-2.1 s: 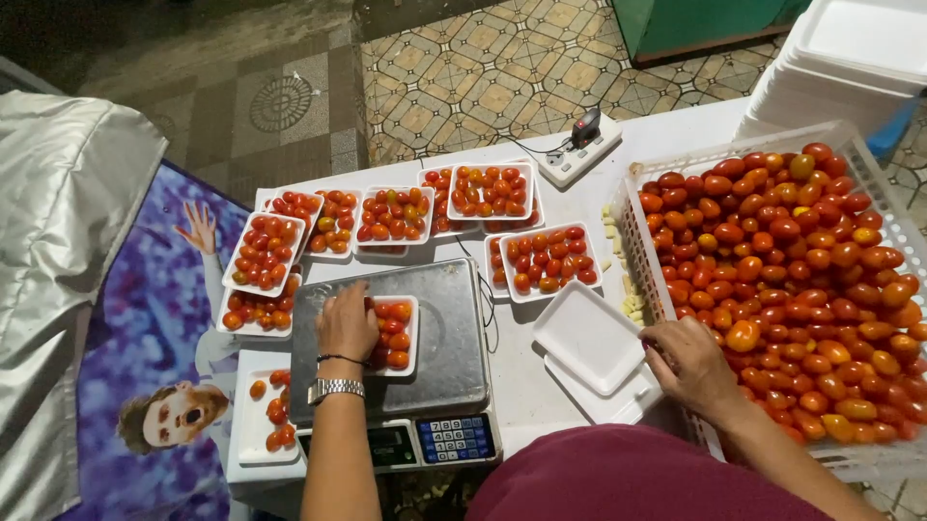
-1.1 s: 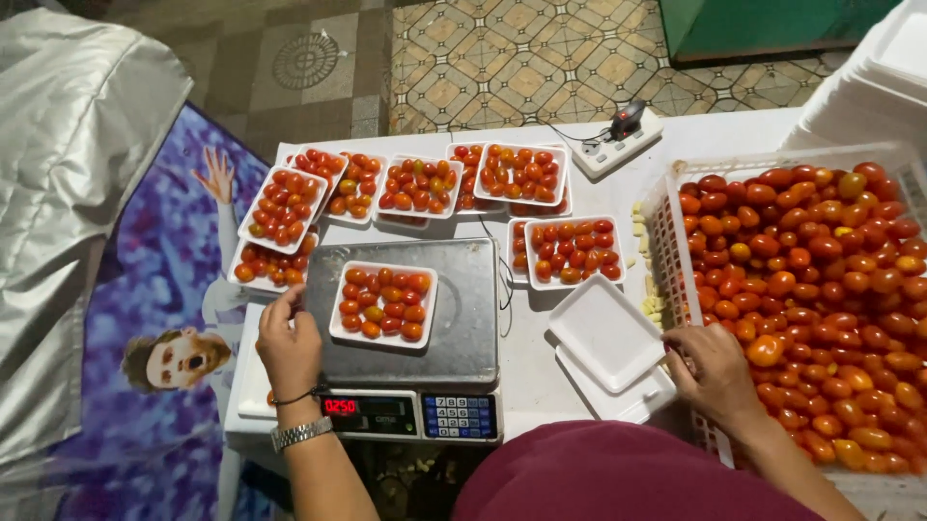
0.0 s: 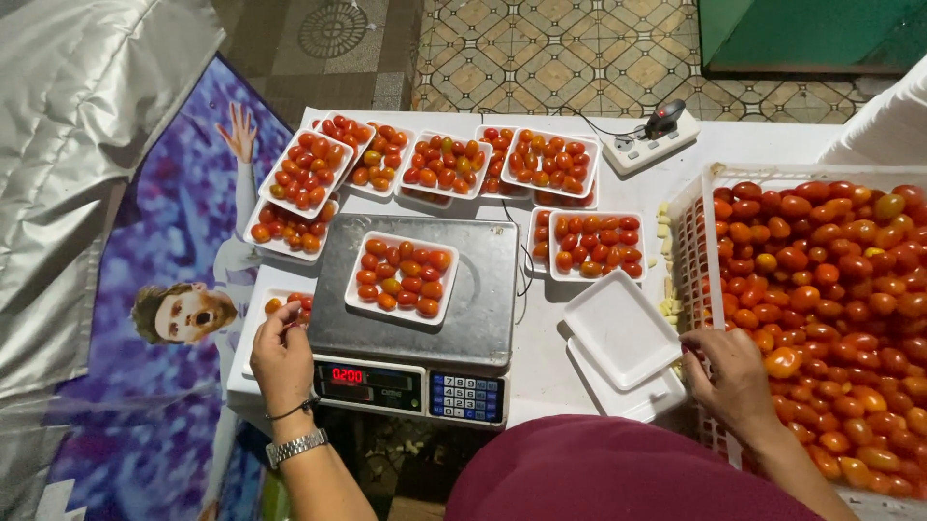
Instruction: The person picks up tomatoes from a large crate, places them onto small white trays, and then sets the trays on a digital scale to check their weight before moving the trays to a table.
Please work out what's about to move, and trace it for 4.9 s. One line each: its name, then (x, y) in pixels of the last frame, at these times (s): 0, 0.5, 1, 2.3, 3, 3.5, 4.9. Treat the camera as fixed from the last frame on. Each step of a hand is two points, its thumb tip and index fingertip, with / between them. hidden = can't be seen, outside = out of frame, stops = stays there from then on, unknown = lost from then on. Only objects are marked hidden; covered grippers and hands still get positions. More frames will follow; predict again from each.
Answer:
white foam tray filled with tomatoes: (401, 278) (401, 278) (401, 278) (401, 275) (399, 273) (410, 262) (511, 145)
left hand: (293, 330)/(298, 305) (303, 335)/(311, 312) (347, 330)/(331, 319) (387, 305)/(379, 307) (380, 303)/(372, 297) (392, 287)/(380, 279) (499, 175)/(484, 174)

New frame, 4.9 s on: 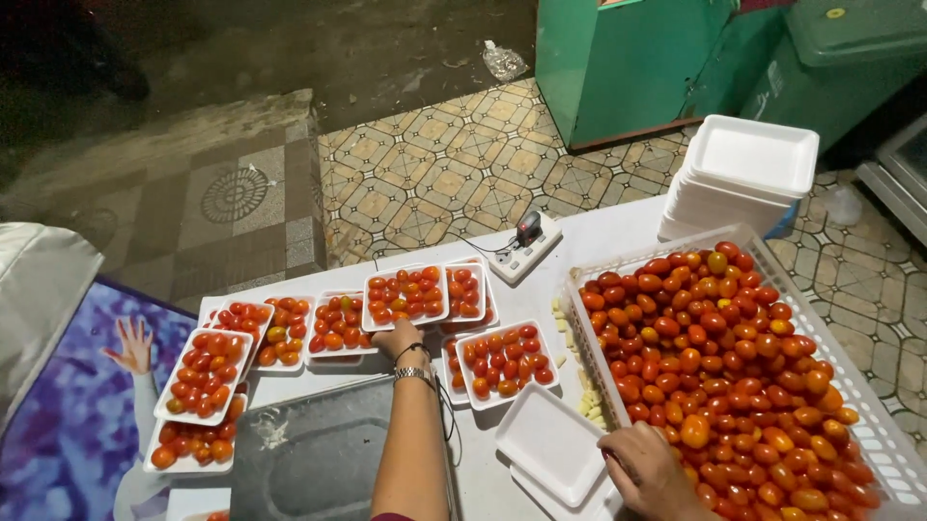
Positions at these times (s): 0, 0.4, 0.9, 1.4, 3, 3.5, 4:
white foam tray: (552, 443) (552, 443) (552, 443) (552, 443) (486, 484) outside outside
left hand: (399, 327)/(388, 327) (399, 328)/(391, 327) (418, 371)/(383, 356) outside/(515, 520) (424, 513)/(427, 506) unknown
right hand: (607, 458)/(600, 447) (607, 455)/(601, 448) (606, 458)/(598, 450) (618, 439)/(613, 422) (680, 407)/(667, 391) unknown

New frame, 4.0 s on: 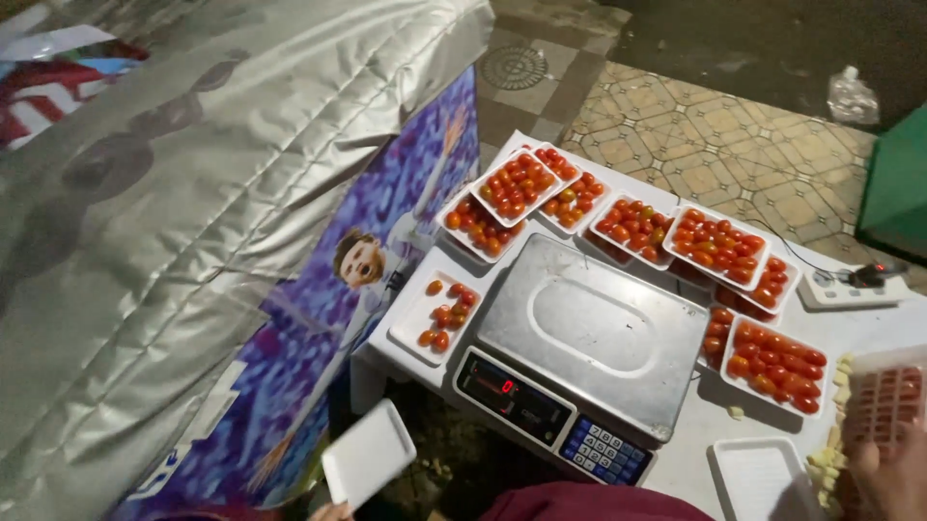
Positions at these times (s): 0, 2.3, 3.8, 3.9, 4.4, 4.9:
white foam tray: (368, 456) (779, 470) (785, 469) (789, 474) (761, 486) (782, 512)
right hand: (870, 442)/(868, 429) outside outside outside outside outside

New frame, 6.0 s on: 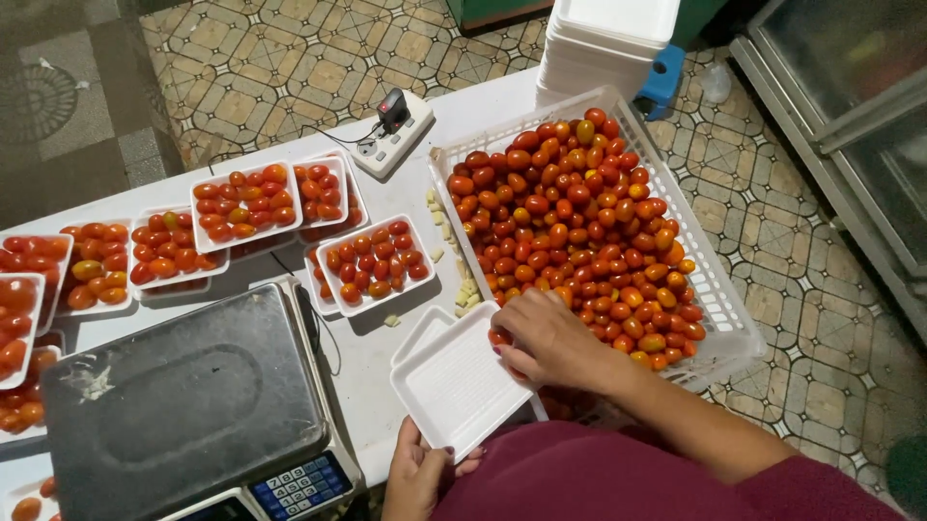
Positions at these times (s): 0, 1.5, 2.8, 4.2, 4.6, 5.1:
round red-orange tomato: hidden (525, 264) (477, 329) hidden hidden (475, 328)
right hand: (501, 350)/(500, 334) (530, 275)/(529, 258) (494, 320)/(474, 298) (452, 360)/(453, 346) (455, 362)/(453, 339) (542, 264)/(532, 256)

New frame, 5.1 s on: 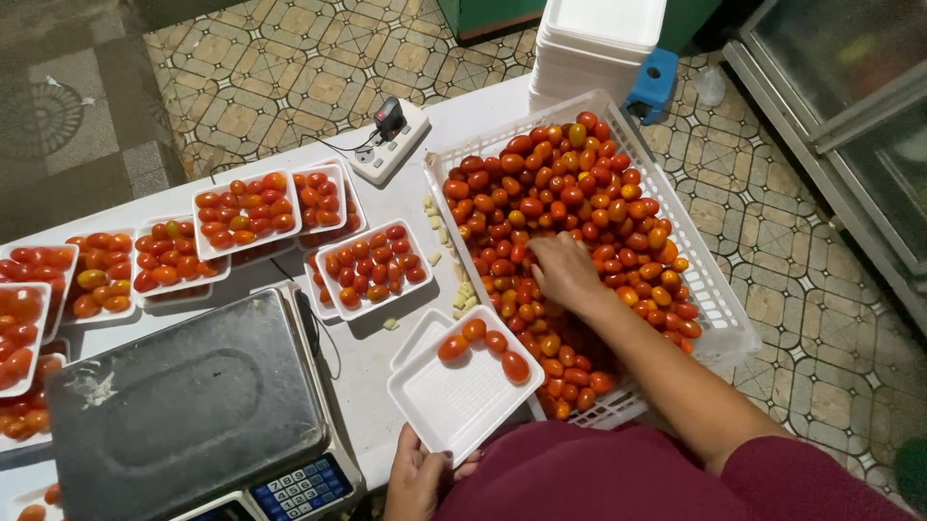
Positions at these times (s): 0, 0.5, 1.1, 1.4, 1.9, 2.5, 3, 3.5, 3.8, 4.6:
red-orange tomato: hidden hidden (501, 304) (480, 362) stops
oval red tomato: hidden hidden hidden hidden hidden hidden (502, 280) (504, 350) (498, 377) (489, 379)
right hand: (539, 266)/(529, 258) (536, 270)/(534, 261) (508, 313)/(499, 288) (476, 370)/(472, 358) (469, 366)/(468, 359) (512, 274)/(498, 252) (509, 284)/(496, 272) (509, 346)/(495, 333) (495, 388)/(491, 374) (493, 379)/(485, 365)

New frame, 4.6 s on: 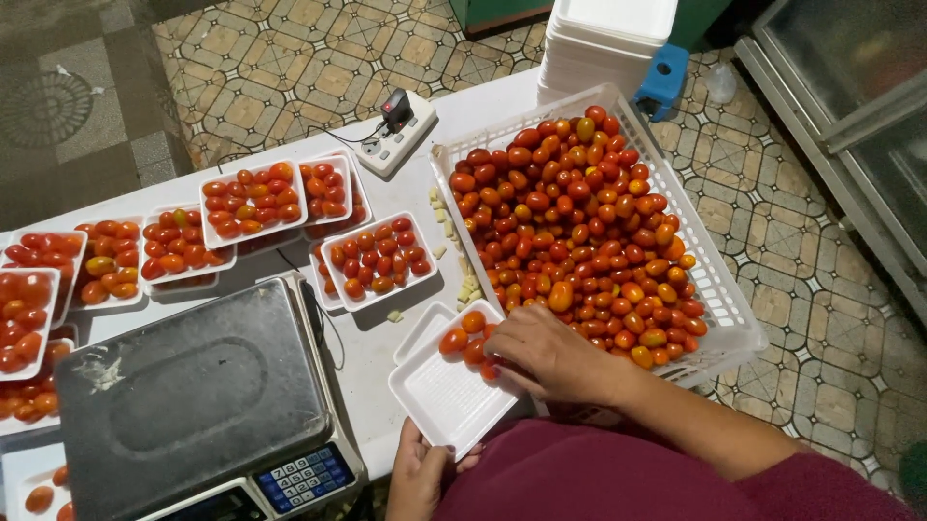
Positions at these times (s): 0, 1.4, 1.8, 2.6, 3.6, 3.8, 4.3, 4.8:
yellow-orange tomato: (637, 188) (638, 190) (637, 196) (510, 356) hidden hidden hidden (509, 385)
right hand: (494, 371)/(486, 357) (635, 218)/(634, 188) (627, 209)/(631, 188) (525, 359)/(506, 349) (470, 374)/(458, 358) (444, 366)/(430, 362) (437, 367)/(430, 356) (579, 230)/(583, 202)

